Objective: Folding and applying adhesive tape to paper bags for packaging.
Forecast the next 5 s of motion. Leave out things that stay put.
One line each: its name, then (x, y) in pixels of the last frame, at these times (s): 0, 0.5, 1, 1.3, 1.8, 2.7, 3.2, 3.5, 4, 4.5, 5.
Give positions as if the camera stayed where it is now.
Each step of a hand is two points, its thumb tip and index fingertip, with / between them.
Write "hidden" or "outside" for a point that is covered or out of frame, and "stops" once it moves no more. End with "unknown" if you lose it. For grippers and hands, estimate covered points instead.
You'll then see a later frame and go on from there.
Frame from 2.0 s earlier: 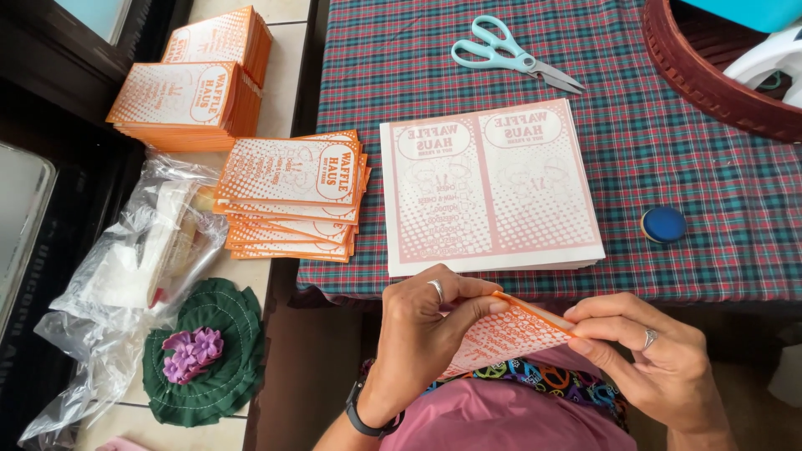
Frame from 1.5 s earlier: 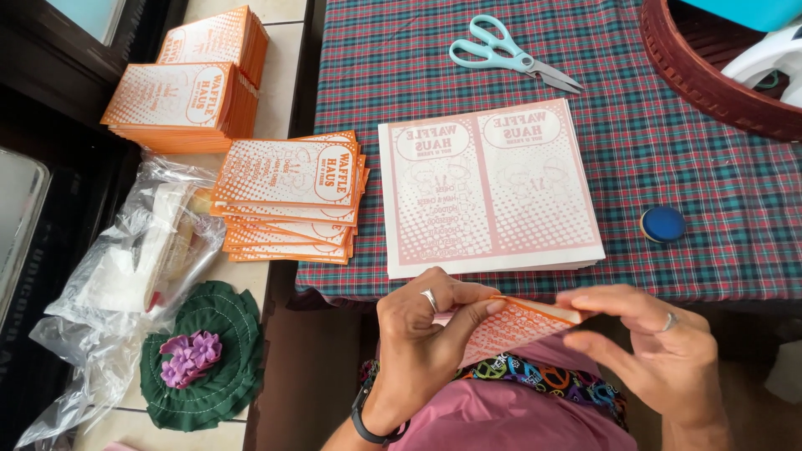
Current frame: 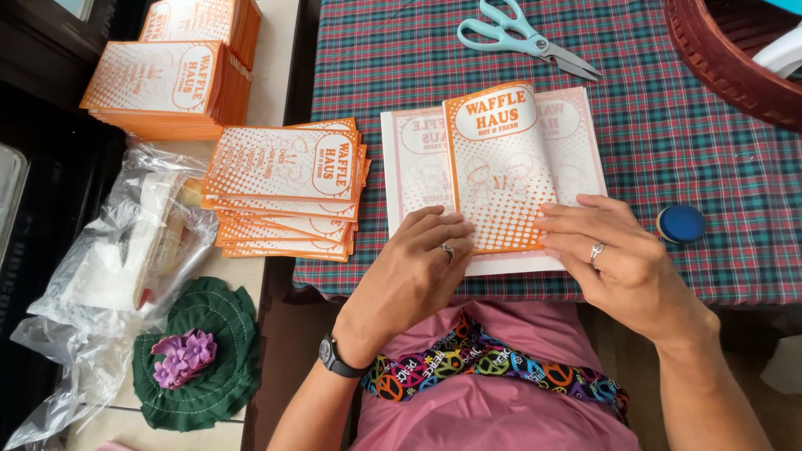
folded orange Waffle Haus paper bag: (499, 169) (500, 165) (498, 166) (499, 166) (501, 168) (502, 163) (500, 158) (500, 178) (503, 193) (494, 182) (493, 181)
round blue creasing tool: (680, 224) (680, 224) (680, 224) (680, 224) (681, 225) (616, 220) (550, 174) (551, 196) (539, 112) (610, 188) (604, 232)
left hand: (476, 251)/(470, 253) (474, 253)/(473, 252) (464, 253)/(484, 247) (470, 251)/(481, 247) (460, 235)/(476, 250) (468, 241)/(486, 236) (474, 254)/(525, 232) (477, 268)/(525, 248) (467, 280)/(526, 260) (457, 271)/(527, 244) (460, 263)/(485, 243)
right hand: (551, 244)/(542, 245) (549, 242)/(542, 242) (557, 242)/(541, 234) (556, 245)/(539, 235) (669, 235)/(675, 226) (594, 222)/(601, 200) (534, 194)/(541, 165) (536, 213)/(536, 185) (518, 134)/(525, 104) (584, 194)/(592, 171) (581, 238)/(590, 214)

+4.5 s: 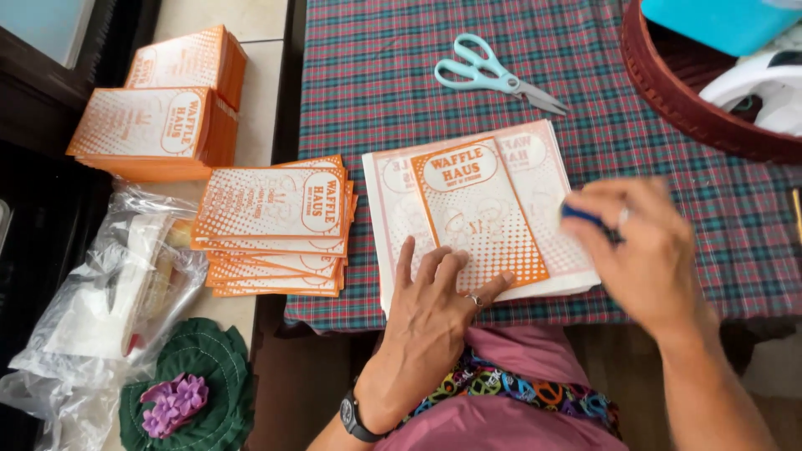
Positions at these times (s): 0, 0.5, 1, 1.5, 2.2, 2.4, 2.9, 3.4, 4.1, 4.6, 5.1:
folded orange Waffle Haus paper bag: (477, 215) (477, 216) (475, 238) (242, 189) (269, 194) (263, 190) (258, 199) stops
round blue creasing tool: (584, 217) (581, 257) (654, 240) stops
left hand: (448, 300)/(512, 272) (450, 292)/(473, 273) (467, 322)/(476, 312) (162, 252)/(158, 253) (196, 217)/(183, 221) (197, 215)/(179, 214) (424, 316)/(389, 271) (407, 314)/(392, 291) (424, 309)/(391, 290) (486, 286)/(477, 287) (474, 278)/(469, 280)
right hand: (561, 222)/(566, 201) (562, 264)/(568, 242) (648, 245)/(650, 229) (481, 333)/(468, 310) (448, 311)/(450, 294) (449, 314)/(454, 304) (456, 374)/(440, 344) (579, 293)/(589, 263) (584, 286)/(588, 266) (588, 283)/(588, 264) (617, 210)/(590, 242)

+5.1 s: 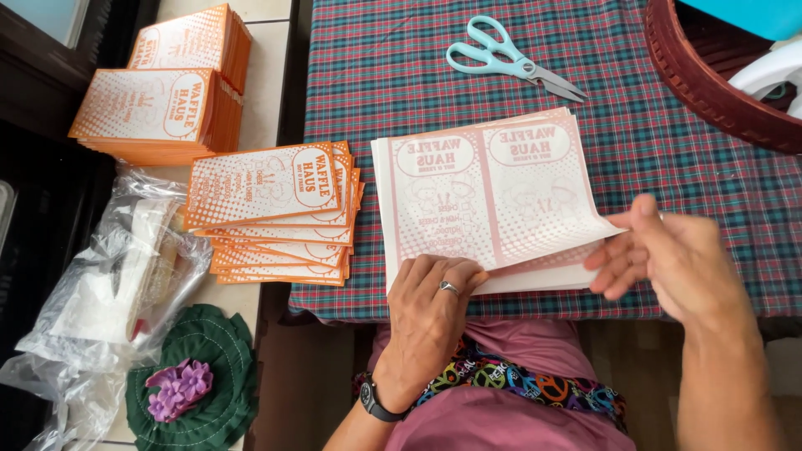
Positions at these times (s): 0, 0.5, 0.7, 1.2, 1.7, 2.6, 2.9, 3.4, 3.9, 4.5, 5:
unfolded printed Waffle Haus paper sheet: (489, 194) (520, 185) (514, 166) (516, 167) (513, 173) (495, 188) (489, 193) (493, 194) (496, 197) stops
left hand: (482, 270)/(477, 272) (402, 223)/(320, 178) (407, 210)/(415, 212) (427, 224)/(425, 222) (408, 206)/(410, 210) (470, 282)/(481, 268) (468, 276)/(482, 265) (468, 283)/(482, 272) (421, 280)/(413, 284) (421, 289)/(405, 277) (412, 287)/(403, 282)
right hand: (632, 203)/(602, 236) (635, 220)/(659, 196) (636, 217)/(663, 195) (591, 211)/(608, 192) (596, 213)/(612, 194) (605, 209)/(617, 188) (526, 272)/(528, 264) (513, 272)/(513, 269) (513, 271)/(512, 272) (506, 275)/(506, 277) (505, 279)/(506, 274)

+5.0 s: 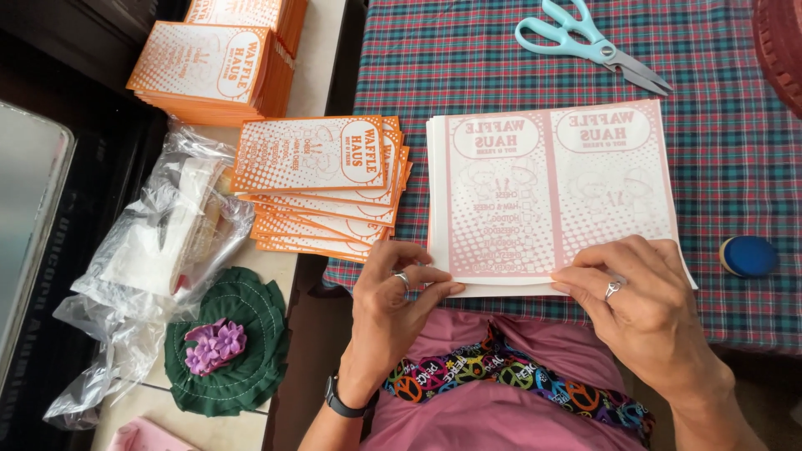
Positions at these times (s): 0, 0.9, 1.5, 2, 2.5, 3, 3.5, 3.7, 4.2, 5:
left hand: (456, 280)/(448, 274) (457, 262)/(440, 274) (457, 262)/(440, 270) (461, 277)/(488, 265) (489, 315)/(511, 272) (529, 348)/(549, 269) (499, 295)/(565, 268) (488, 292)/(586, 270) stops
right hand: (555, 284)/(558, 278) (557, 272)/(557, 261) (556, 271)/(557, 263) (557, 272)/(558, 264) (555, 271)/(560, 262) (594, 270)/(602, 265) (591, 270)/(608, 269) (617, 276)/(629, 271) (619, 269)/(631, 267) (639, 271)/(654, 263)

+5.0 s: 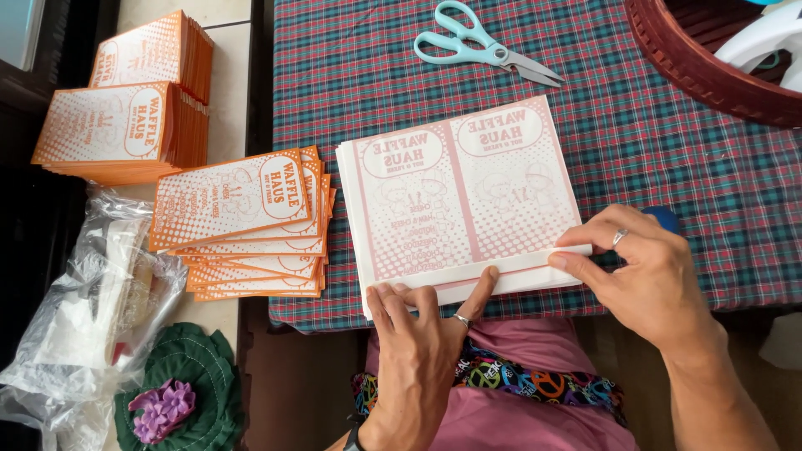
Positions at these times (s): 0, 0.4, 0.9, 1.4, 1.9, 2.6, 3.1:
round blue creasing tool: (660, 223) (660, 223) (600, 250) (529, 281) (540, 261) (518, 272) (524, 272)
left hand: (414, 305)/(498, 268) (405, 306)/(488, 268) (409, 307)/(486, 267) (412, 312)/(487, 269) (421, 312)/(485, 268) (412, 318)/(445, 275) (417, 322)/(447, 278)
right hand: (550, 261)/(560, 251) (544, 260)/(554, 250) (616, 231)/(623, 220) (526, 292)/(524, 264) (523, 276)/(525, 251) (500, 285)/(501, 263) (510, 283)/(510, 264)

